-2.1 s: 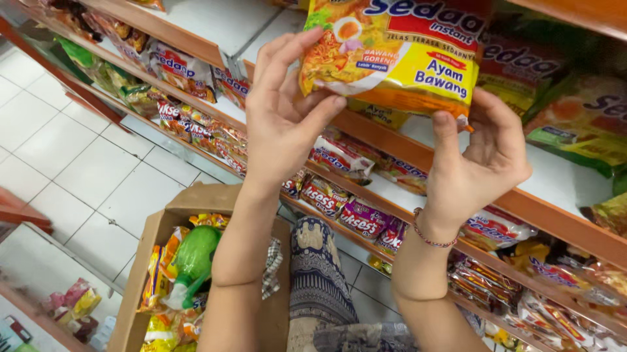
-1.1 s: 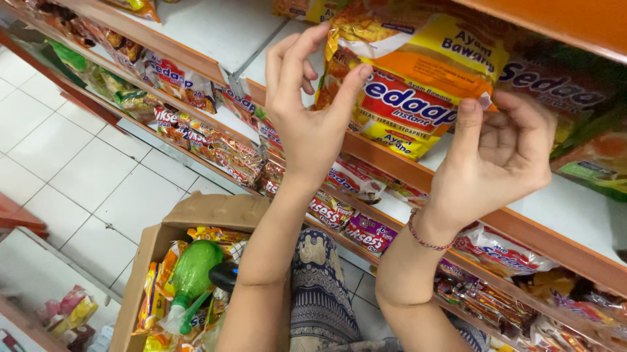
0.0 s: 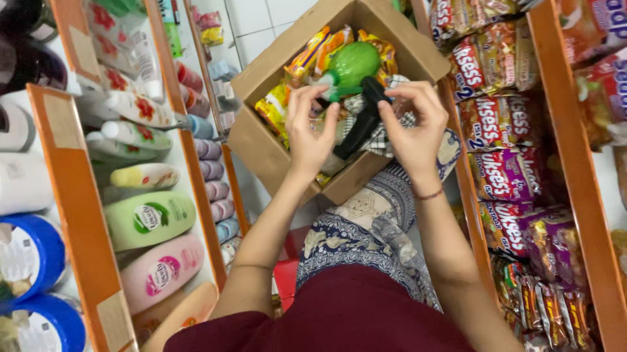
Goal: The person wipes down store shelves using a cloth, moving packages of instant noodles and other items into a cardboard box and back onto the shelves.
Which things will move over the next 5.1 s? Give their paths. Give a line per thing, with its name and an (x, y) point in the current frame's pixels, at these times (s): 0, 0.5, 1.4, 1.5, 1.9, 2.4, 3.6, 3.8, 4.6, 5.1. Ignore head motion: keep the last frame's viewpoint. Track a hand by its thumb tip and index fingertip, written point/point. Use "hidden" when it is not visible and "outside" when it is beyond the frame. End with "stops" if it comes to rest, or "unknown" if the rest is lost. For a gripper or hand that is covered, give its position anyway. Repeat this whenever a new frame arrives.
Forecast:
yellow-orange Mie Sedaap noodle packet: (308, 54) (313, 60) (361, 68) (376, 75) (390, 110) (481, 119) outside outside outside outside
left hand: (333, 107)/(324, 89) (312, 88)/(292, 68) (334, 131)/(338, 103) (338, 123)/(333, 87) (378, 106)/(361, 75) (417, 104)/(410, 77) outside outside outside outside
right hand: (383, 103)/(389, 95) (332, 106)/(334, 100) (380, 83)/(381, 66) (387, 89)/(396, 63) (422, 113)/(414, 86) (477, 147)/(516, 114) outside outside outside outside

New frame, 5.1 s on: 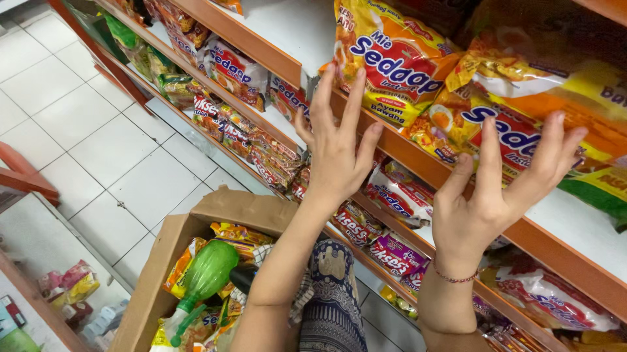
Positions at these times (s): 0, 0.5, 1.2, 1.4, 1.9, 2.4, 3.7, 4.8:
green Mie Sedaap noodle packet: hidden hidden hidden hidden hidden hidden outside (229, 296)
black barcode scanner: (242, 281) (242, 281) (242, 281) (242, 281) (247, 260) (210, 291) (171, 335) (171, 335)
black-and-white checkered cloth: (299, 288) (299, 288) (299, 288) (299, 288) (278, 241) (254, 238) (253, 260) (253, 260)
olive-green cloth: hidden hidden hidden hidden hidden (241, 314) (216, 314) (168, 312)
left hand: (380, 123)/(361, 74) (382, 139)/(360, 86) (241, 280)/(216, 258) (234, 289)/(211, 273) (262, 287)/(237, 266) (218, 323)/(206, 291) (218, 318)/(205, 292) (170, 318)/(166, 303)
right hand: (469, 163)/(480, 127) (472, 163)/(478, 120) (294, 249)/(290, 237) (262, 277)/(261, 244) (274, 270)/(260, 243) (272, 243)/(248, 230) (224, 311)/(213, 291) (236, 292)/(233, 287)

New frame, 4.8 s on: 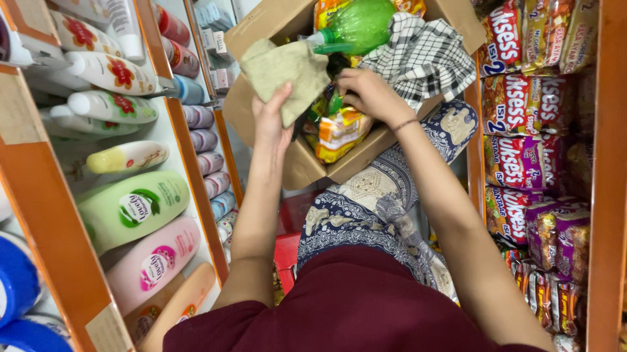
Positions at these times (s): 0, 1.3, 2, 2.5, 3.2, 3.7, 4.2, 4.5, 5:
green Mie Sedaap noodle packet: (333, 103) (502, 189) (520, 170) (557, 158) (529, 168) (514, 151) (519, 140) (520, 140) (457, 138)
olive-green cloth: (284, 76) (514, 164) (568, 154) (470, 183) (514, 207) (612, 193) (537, 194) (422, 137) (363, 128)
left hand: (285, 83)/(281, 69) (493, 229)/(526, 172) (534, 187)/(557, 145) (443, 201)/(469, 177) (471, 214)/(502, 222) (542, 233)/(585, 183) (487, 234)/(524, 208) (406, 161)/(415, 141) (405, 91)/(382, 63)
right hand: (344, 102)/(346, 94) (488, 182)/(496, 154) (563, 189)/(526, 145) outside (578, 182)/(554, 157) (540, 189)/(519, 148) (591, 178)/(563, 133) (609, 166)/(584, 122) (497, 138)/(475, 121)

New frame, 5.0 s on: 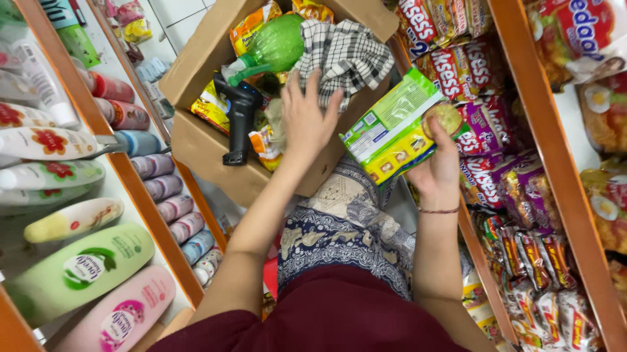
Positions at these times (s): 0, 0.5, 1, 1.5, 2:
green Mie Sedaap noodle packet: (402, 127) (405, 130) (423, 130) (447, 130) (479, 131)
black-and-white checkered cloth: (343, 59) (353, 75) (412, 137) (450, 150) (394, 155)
left hand: (340, 92)/(314, 71) (354, 106)/(345, 78) (401, 182)/(405, 144) (420, 203)/(416, 173) (371, 159)/(385, 141)
right hand: (434, 119)/(413, 108) (434, 126)/(417, 114) (436, 150)/(420, 129) (472, 150)/(447, 129) (547, 162)/(531, 120)

